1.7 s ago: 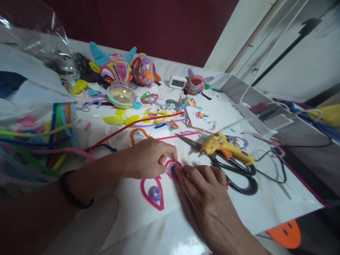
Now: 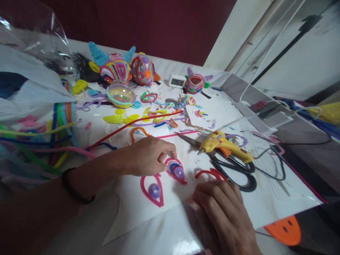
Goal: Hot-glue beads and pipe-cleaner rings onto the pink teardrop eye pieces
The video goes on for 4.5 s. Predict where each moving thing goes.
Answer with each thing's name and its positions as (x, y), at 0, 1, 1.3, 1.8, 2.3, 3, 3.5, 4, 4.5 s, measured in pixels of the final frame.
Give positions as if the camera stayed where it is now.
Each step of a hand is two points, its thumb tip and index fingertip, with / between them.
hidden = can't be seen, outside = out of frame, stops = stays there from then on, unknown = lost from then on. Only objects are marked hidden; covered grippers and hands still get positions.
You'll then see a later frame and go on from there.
right hand: (195, 199)/(191, 199) (173, 192)/(168, 170) (171, 192)/(168, 170) (175, 190)/(170, 171) stops

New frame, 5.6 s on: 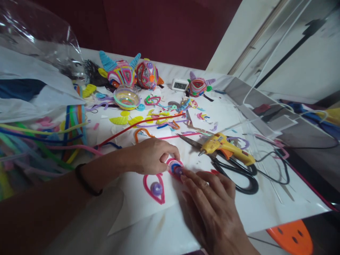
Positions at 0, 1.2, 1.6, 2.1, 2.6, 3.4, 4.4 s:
right hand: (188, 192)/(181, 177) (175, 189)/(172, 170) (175, 189)/(173, 170) (176, 188)/(173, 169) (176, 188)/(173, 170) (177, 189)/(173, 171) (205, 212)/(194, 197)

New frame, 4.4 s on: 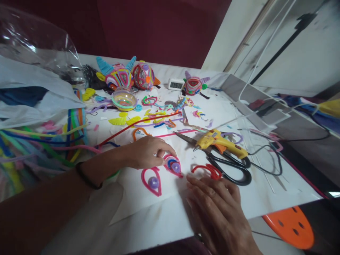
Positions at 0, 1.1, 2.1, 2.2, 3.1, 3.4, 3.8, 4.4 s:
yellow hot glue gun: (215, 140) (215, 140) (216, 139) (218, 139) (205, 128) (196, 123) (192, 129) (192, 131)
left hand: (161, 161)/(176, 158) (169, 143)/(174, 142) (174, 206)/(174, 214) (175, 210)/(174, 217) (159, 164)/(161, 169) (159, 159)/(160, 163) stops
right hand: (198, 201)/(187, 188) (242, 150)/(240, 137) (224, 150)/(223, 147) (226, 149)/(228, 151) (214, 139)/(211, 140) (201, 137)/(197, 132) (200, 141)/(194, 136) (198, 143)/(194, 137)

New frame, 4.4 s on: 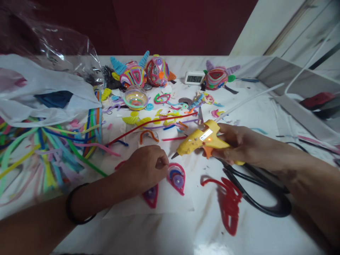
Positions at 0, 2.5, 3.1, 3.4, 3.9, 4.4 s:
yellow hot glue gun: (205, 138) (230, 148) (225, 140) (219, 141) stops
bent pink pipe cleaner: hidden (143, 161) (148, 159) (148, 158) (145, 160) (133, 149)
left hand: (163, 167)/(165, 170) (141, 157)/(147, 158) (142, 155)/(148, 156) (140, 153)/(146, 156) (142, 155)/(147, 155) (128, 148)/(133, 149)
right hand: (210, 154)/(208, 144) (239, 156)/(238, 150) (230, 147)/(229, 137) (234, 147)/(232, 139) (207, 180)/(205, 186) (189, 136)/(182, 141)

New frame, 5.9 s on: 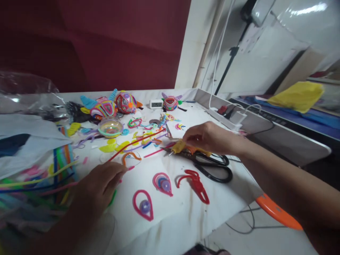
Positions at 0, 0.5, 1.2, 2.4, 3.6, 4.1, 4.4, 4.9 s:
folded red pipe cleaner: (196, 184) (196, 184) (198, 192) (170, 208) (159, 205) (160, 208) (148, 201) (146, 202)
bent pink pipe cleaner: (124, 167) (130, 164) hidden (114, 184) stops
right hand: (189, 142)/(184, 145) (199, 174)/(198, 180) (191, 180)/(185, 184) (173, 204)/(173, 210) (154, 198)/(159, 206) (154, 200)/(158, 208) (155, 200)/(160, 209) (153, 203)/(161, 214)

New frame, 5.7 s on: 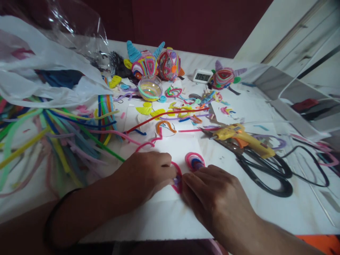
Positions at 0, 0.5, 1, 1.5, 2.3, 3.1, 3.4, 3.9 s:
folded red pipe cleaner: (179, 172) (177, 171) (178, 170) (178, 171) (208, 184) (226, 160) (203, 137) (193, 143)
left hand: (173, 176)/(166, 183) (172, 177)/(164, 183) (173, 168)/(176, 171) (171, 165)/(174, 172) (182, 168)/(185, 171) (194, 147)/(197, 154) (178, 129)/(179, 135) (171, 137)/(170, 142)
right hand: (182, 179)/(190, 196) (182, 178)/(185, 189) (183, 175)/(182, 180) (183, 174)/(179, 177) (194, 170)/(188, 174) (288, 155)/(274, 143) (264, 144)/(257, 137) (261, 145)/(253, 138)

